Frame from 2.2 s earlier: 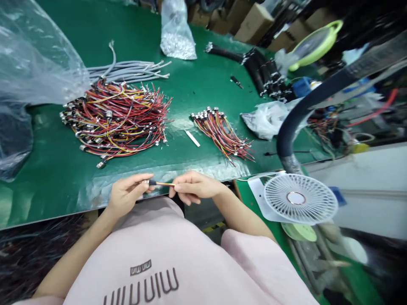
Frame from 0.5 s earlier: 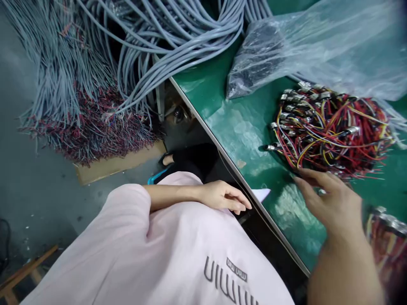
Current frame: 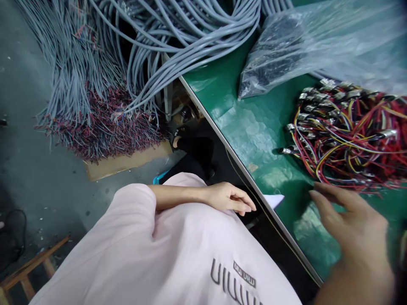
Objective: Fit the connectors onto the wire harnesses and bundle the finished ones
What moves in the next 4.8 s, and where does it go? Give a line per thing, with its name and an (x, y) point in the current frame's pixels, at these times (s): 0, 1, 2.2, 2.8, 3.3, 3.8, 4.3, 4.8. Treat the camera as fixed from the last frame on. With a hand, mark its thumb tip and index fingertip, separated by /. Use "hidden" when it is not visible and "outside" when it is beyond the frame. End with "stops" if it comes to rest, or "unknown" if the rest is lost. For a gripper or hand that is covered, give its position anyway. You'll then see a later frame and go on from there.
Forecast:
red, yellow and black wire harness with metal connector: hidden hidden hidden (284, 194) (322, 207) (362, 249) (401, 261) (402, 246)
left hand: (249, 210)/(256, 212) (250, 209)/(254, 211) (252, 212)/(258, 213) (273, 187)/(277, 188) (291, 184)/(282, 183) (315, 227)/(321, 226) outside/(383, 238) outside/(402, 249)

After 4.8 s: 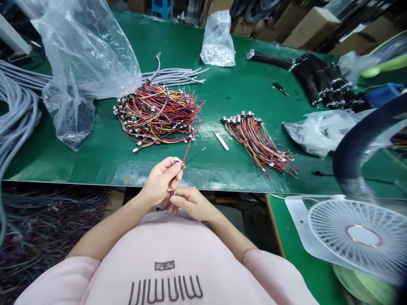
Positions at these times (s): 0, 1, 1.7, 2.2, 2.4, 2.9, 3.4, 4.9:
red, yellow and black wire harness with metal connector: (181, 167) (170, 250) (174, 230) (177, 230) (172, 230) (165, 225) (155, 214) (217, 205)
left hand: (183, 163)/(181, 169) (163, 256)/(166, 261) (166, 238)/(168, 243) (169, 237)/(169, 245) (166, 237)/(166, 245) (160, 234)/(163, 239) (153, 227)/(155, 233) (190, 213)/(190, 220)
right hand: (171, 196)/(170, 204) (176, 242)/(176, 241) (179, 223)/(179, 221) (184, 222)/(184, 219) (179, 222)/(178, 219) (167, 220)/(170, 214) unknown

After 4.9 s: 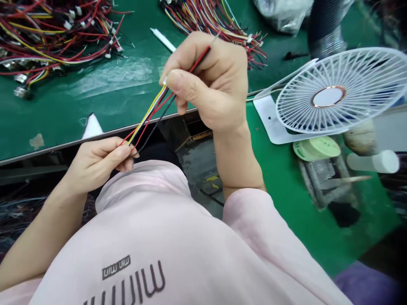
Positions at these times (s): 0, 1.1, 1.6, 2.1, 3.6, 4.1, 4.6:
red, yellow and black wire harness with metal connector: (148, 117) (175, 95) (164, 76) (146, 94) (145, 77) (124, 85) (125, 83)
left hand: (130, 148)/(135, 157) (158, 127)/(162, 140) (146, 99)/(157, 101) (116, 95)/(127, 100) (112, 95)/(116, 88) (98, 86)/(101, 84) (100, 88)/(99, 77)
right hand: (221, 29)/(165, 79) (209, 26)/(208, 49) (221, 6)/outside (145, 91)/(140, 93) (126, 84)/(122, 89) (117, 84)/(118, 90) (109, 79)/(111, 85)

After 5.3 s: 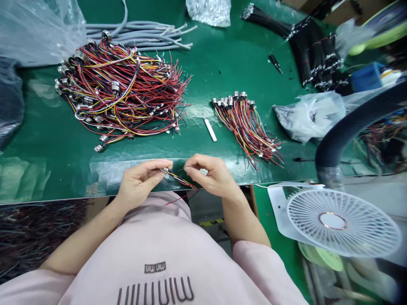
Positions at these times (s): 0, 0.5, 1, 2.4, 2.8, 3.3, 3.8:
red, yellow and black wire harness with metal connector: (185, 181) (189, 181) (187, 180) (186, 177) (187, 174) (194, 166) (196, 180)
left hand: (166, 173)/(170, 165) (163, 171)/(168, 164) (167, 173)/(172, 166) (169, 169)/(171, 162) (168, 161)/(167, 156) (178, 125)/(174, 117) (173, 146)/(171, 140)
right hand: (187, 168)/(188, 175) (191, 173)/(185, 177) (185, 173)/(184, 180) (185, 170)/(182, 173) (163, 218)/(154, 224) (68, 253)/(66, 245) (191, 165)/(191, 164)

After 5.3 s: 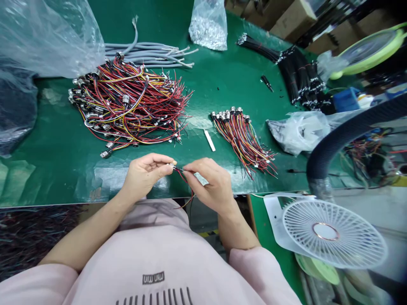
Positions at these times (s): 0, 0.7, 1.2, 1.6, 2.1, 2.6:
red, yellow and black wire harness with metal connector: (189, 183) (191, 185) (196, 187) (195, 186) (194, 186) (195, 192)
right hand: (184, 171)/(180, 172) (188, 171)/(187, 172) (195, 174)/(191, 178) (192, 176)/(188, 177) (185, 173)/(183, 174) (185, 174)/(183, 173)

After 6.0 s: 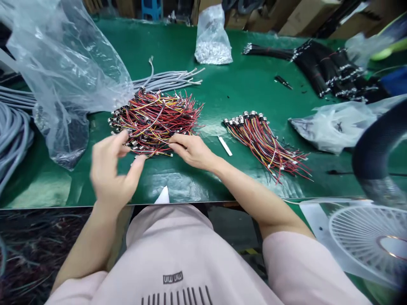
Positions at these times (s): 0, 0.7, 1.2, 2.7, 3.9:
red, yellow and black wire harness with metal connector: hidden (202, 155) (201, 167) (203, 174) (233, 170)
left hand: (148, 152)/(133, 127) (180, 155)/(184, 153) (193, 160)/(194, 162) (212, 178)/(212, 178) (200, 169)/(196, 175)
right hand: (170, 147)/(168, 151) (211, 164)/(201, 156) (223, 170)/(207, 163) (224, 175)/(214, 172) (274, 159)/(265, 160)

